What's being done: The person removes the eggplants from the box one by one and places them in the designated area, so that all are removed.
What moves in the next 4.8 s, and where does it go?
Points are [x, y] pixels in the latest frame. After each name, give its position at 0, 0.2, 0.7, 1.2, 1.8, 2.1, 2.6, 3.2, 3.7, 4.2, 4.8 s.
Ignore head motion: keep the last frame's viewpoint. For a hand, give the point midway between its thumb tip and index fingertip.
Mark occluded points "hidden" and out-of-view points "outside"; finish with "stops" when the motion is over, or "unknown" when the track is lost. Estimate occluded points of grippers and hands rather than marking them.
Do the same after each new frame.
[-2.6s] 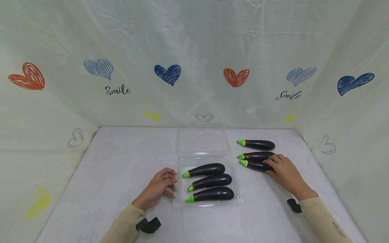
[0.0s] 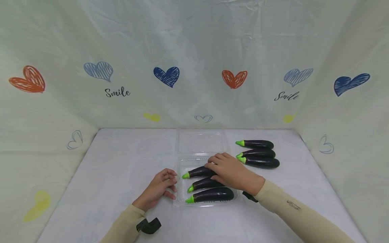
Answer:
dark purple eggplant with green stem: [203, 171] [203, 171] [203, 172] [204, 173] [204, 174] [205, 174] [206, 170] [217, 166] [234, 164] [248, 166] [260, 168]
right hand: [207, 174] [205, 175] [204, 176] [206, 173] [207, 174] [206, 173] [209, 171] [222, 167] [239, 166] [254, 168] [266, 171]

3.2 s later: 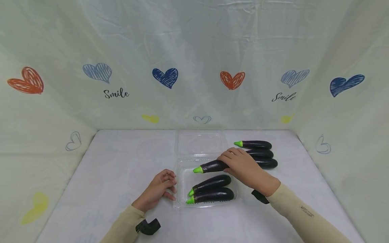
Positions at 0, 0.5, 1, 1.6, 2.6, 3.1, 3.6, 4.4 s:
dark purple eggplant with green stem: [216, 166] [233, 164] [246, 165] [258, 168] [259, 174] [260, 174] [260, 178] [267, 178]
right hand: [221, 167] [238, 166] [253, 168] [264, 171] [264, 176] [264, 175] [261, 174] [225, 176]

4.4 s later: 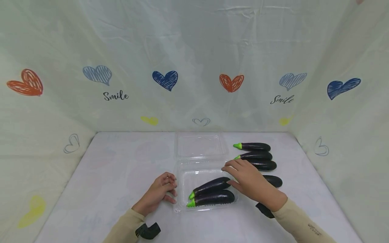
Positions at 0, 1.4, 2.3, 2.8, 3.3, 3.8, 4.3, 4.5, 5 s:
dark purple eggplant with green stem: [211, 185] [208, 187] [212, 177] [229, 169] [250, 169] [264, 174] [265, 184] [264, 187] [262, 188]
right hand: [224, 178] [208, 187] [213, 178] [231, 171] [251, 170] [266, 176] [266, 188] [265, 190] [265, 192]

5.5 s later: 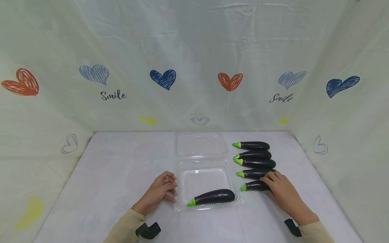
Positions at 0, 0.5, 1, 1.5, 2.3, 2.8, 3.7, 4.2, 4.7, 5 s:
dark purple eggplant with green stem: [212, 197] [212, 197] [212, 197] [212, 197] [212, 197] [212, 197] [210, 193] [218, 183] [240, 178] [255, 180]
right hand: [263, 189] [262, 187] [261, 189] [249, 183] [215, 188] [212, 191] [214, 194] [224, 184] [247, 181] [260, 182]

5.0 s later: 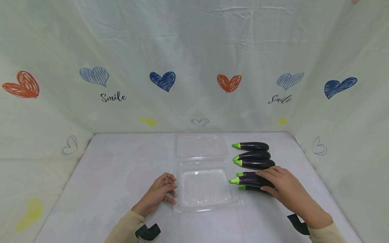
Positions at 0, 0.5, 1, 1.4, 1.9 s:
dark purple eggplant with green stem: [257, 189] [257, 189] [257, 189] [257, 189] [260, 182]
dark purple eggplant with green stem: [254, 181] [264, 188] [266, 195] [267, 199] [264, 194]
right hand: [259, 183] [269, 192] [272, 200] [273, 203] [269, 198]

